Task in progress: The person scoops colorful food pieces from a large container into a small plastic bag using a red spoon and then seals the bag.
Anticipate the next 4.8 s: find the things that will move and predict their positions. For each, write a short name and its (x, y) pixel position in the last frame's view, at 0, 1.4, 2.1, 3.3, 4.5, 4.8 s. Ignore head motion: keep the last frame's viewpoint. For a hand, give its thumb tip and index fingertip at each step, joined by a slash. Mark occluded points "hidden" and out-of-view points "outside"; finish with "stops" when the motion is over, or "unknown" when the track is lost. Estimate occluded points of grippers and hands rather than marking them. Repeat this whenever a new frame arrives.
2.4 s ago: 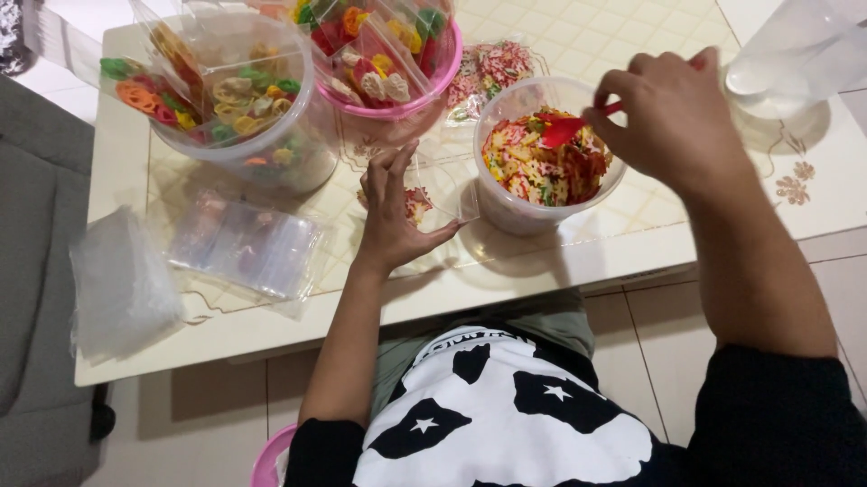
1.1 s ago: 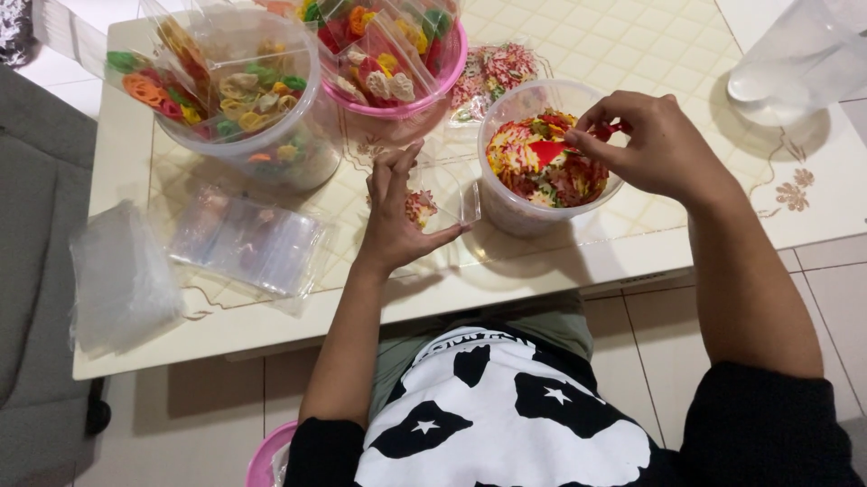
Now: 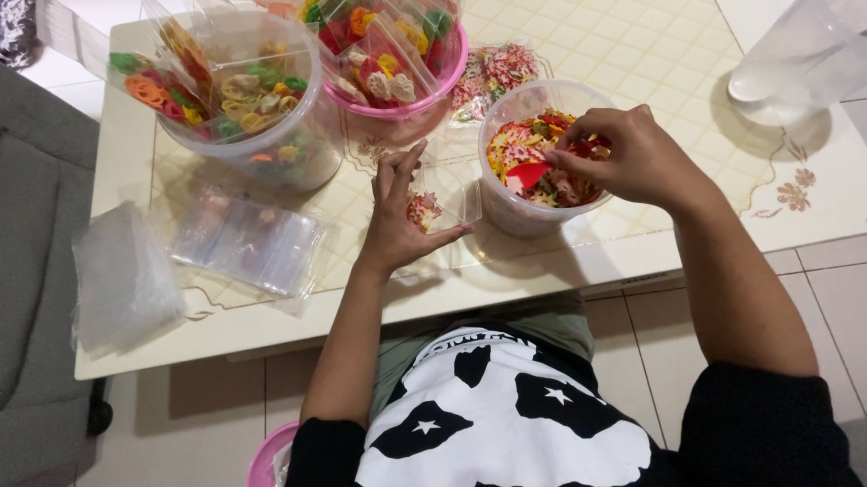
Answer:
red plastic spoon: (566, 156) (576, 147) (568, 151) (587, 125) (580, 113) (572, 133)
right hand: (553, 162)/(561, 153) (555, 152)/(566, 143) (549, 158)/(558, 148) (565, 130)/(579, 126) (549, 125)/(568, 112) (553, 150)/(559, 138)

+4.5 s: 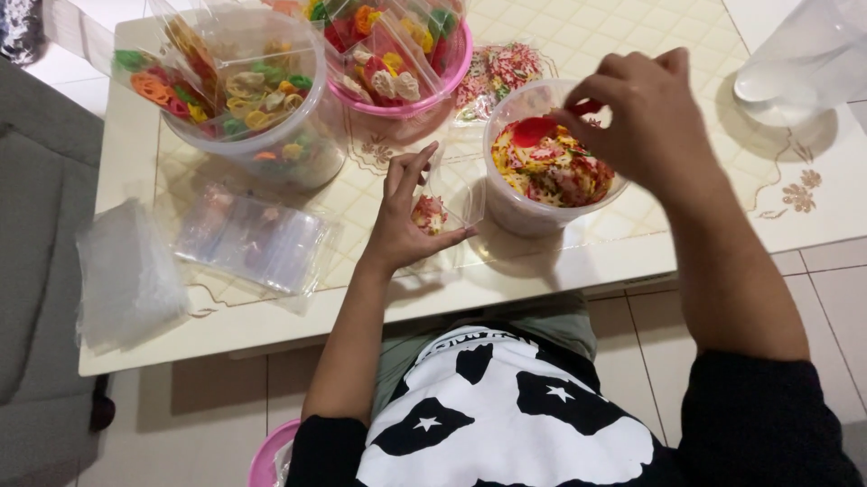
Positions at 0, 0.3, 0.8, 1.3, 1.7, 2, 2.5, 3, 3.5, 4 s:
red plastic spoon: (585, 110) (576, 130) (597, 130) (577, 123) (572, 113) (584, 144) (593, 130) (550, 128) (588, 144) (593, 133)
right hand: (554, 121)/(573, 109) (557, 148)/(563, 135) (575, 136)/(587, 134) (550, 138)/(562, 127) (545, 127)/(562, 116) (556, 156)/(565, 143) (569, 135)/(580, 136) (525, 141)/(538, 123) (566, 157)/(576, 147) (572, 137)/(583, 137)

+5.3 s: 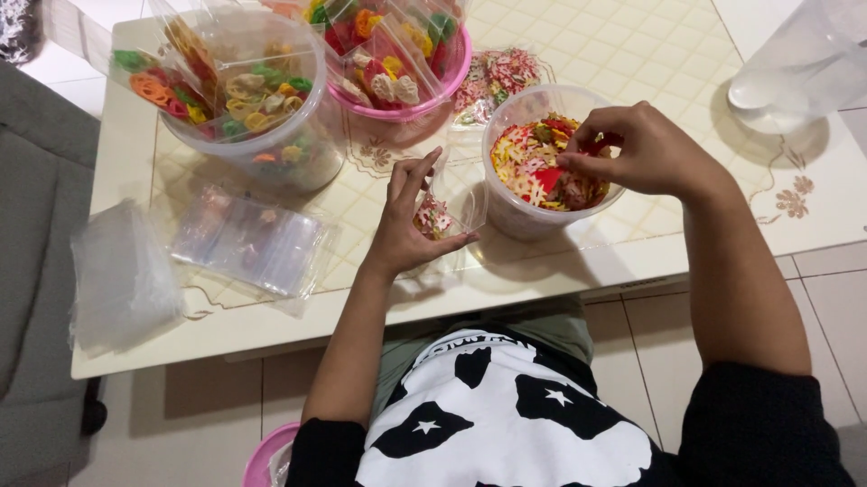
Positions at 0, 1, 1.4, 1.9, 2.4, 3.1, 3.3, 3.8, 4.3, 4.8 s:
red plastic spoon: (591, 150) (598, 121) (569, 155) (563, 150) (601, 128) (587, 157) (575, 159) (606, 147) stops
clear tub of colorful star-shaped pieces: (553, 165) (553, 165) (553, 165) (553, 165) (553, 165) (553, 165) (553, 165) (578, 148) (612, 146) (612, 146)
small clear bag of star-shaped pieces: (436, 218) (436, 221) (436, 220) (439, 220) (438, 222) (416, 218) (411, 214) (402, 220) (408, 225) (420, 220)
left hand: (476, 239)/(440, 152) (475, 239)/(442, 154) (475, 244)/(438, 152) (477, 243)/(441, 152) (475, 240)/(442, 154) (464, 216)/(392, 138) (456, 207)/(379, 137) (400, 193)/(383, 178) (401, 189)/(384, 171) (421, 210)/(410, 181)
right hand: (565, 166)/(574, 158) (568, 130)/(590, 123) (550, 164)/(559, 156) (531, 155)/(545, 149) (571, 131)/(585, 129) (565, 161)/(576, 160) (553, 182)/(555, 167) (556, 213)/(560, 185) (520, 212)/(536, 186) (421, 244)/(424, 214)

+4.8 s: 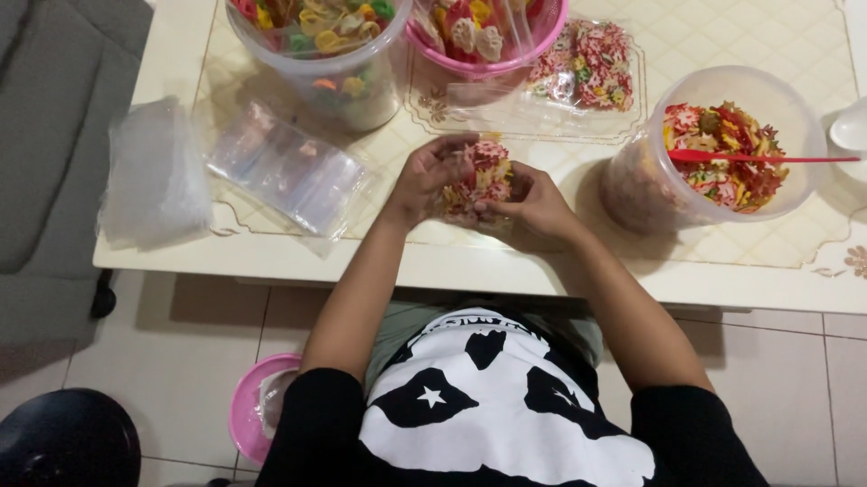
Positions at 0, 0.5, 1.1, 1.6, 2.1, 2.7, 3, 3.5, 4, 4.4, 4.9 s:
small clear bag of star-shaped pieces: (477, 183) (489, 186) (492, 185) (479, 178) (468, 185) (467, 176) (471, 179) (462, 171) (464, 183) (461, 183) (474, 183)
left hand: (483, 172)/(477, 138) (497, 222)/(490, 184) (487, 212)/(486, 177) (481, 190)/(473, 161) (474, 192)/(467, 150) (481, 194)/(479, 162) (483, 194)/(481, 165) (465, 174)/(462, 160) (482, 195)/(475, 166) (480, 189)/(471, 168) (492, 198)/(487, 165)
right hand: (471, 208)/(481, 177) (473, 213)/(482, 186) (479, 211)/(485, 197) (467, 202)/(481, 191) (460, 207)/(467, 187) (477, 190)/(484, 171) (478, 189)/(485, 171) (472, 195)/(477, 169) (468, 205)/(478, 187) (468, 197)/(473, 182) (477, 188)/(493, 191)

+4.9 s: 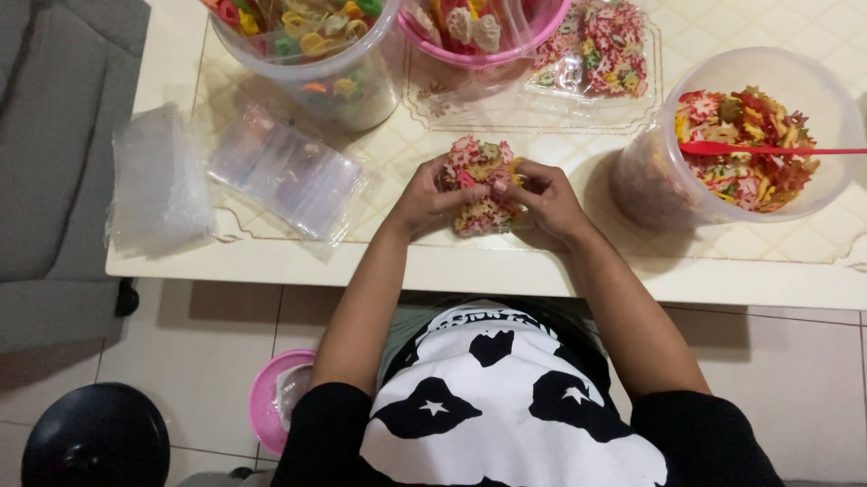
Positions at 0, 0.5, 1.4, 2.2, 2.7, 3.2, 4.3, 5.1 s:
small clear bag of star-shaped pieces: (482, 184) (492, 176) (476, 133) (460, 137) (451, 153) (451, 152) stops
left hand: (502, 200)/(496, 165) (485, 204)/(481, 165) (438, 140)/(434, 125) (446, 143)/(450, 132) (444, 157)/(435, 131) (441, 153)/(440, 131) (463, 161)/(448, 137) (461, 158)/(449, 141)
right hand: (486, 189)/(503, 192) (501, 173)/(495, 165) (518, 153)/(522, 147) (502, 171)/(505, 170) (500, 182)/(499, 178) (497, 182)/(498, 178) (502, 182)/(503, 183) (499, 184)/(502, 185)

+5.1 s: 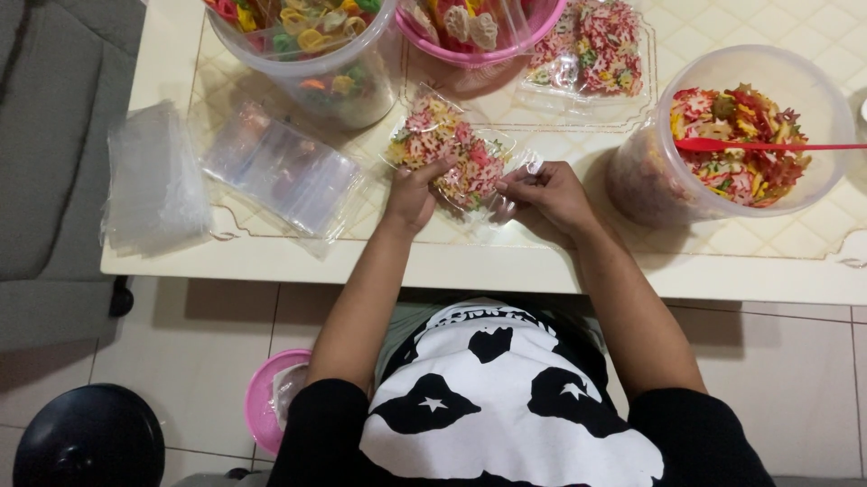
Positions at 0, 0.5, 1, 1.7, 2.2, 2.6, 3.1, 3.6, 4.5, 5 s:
small clear bag of star-shaped pieces: (454, 156) (456, 152) (459, 153) (465, 154) (461, 156) (458, 168) (456, 165) (455, 169) (463, 153) (486, 173)
left hand: (457, 160)/(445, 143) (439, 145)/(443, 141) (437, 137)/(452, 167) (443, 141)/(441, 135) (422, 140)/(441, 130) (475, 171)/(469, 158) (485, 169)/(467, 146) (477, 163)/(456, 137) (407, 128)/(421, 120) (470, 174)/(460, 157)
right hand: (495, 186)/(498, 186) (502, 174)/(506, 176) (508, 175)/(511, 177) (508, 169)/(519, 172) (510, 183)/(511, 189) (497, 204)/(497, 203) (484, 209)/(476, 198) (485, 210)/(484, 206) (508, 171)/(512, 170) (539, 141)/(539, 146)

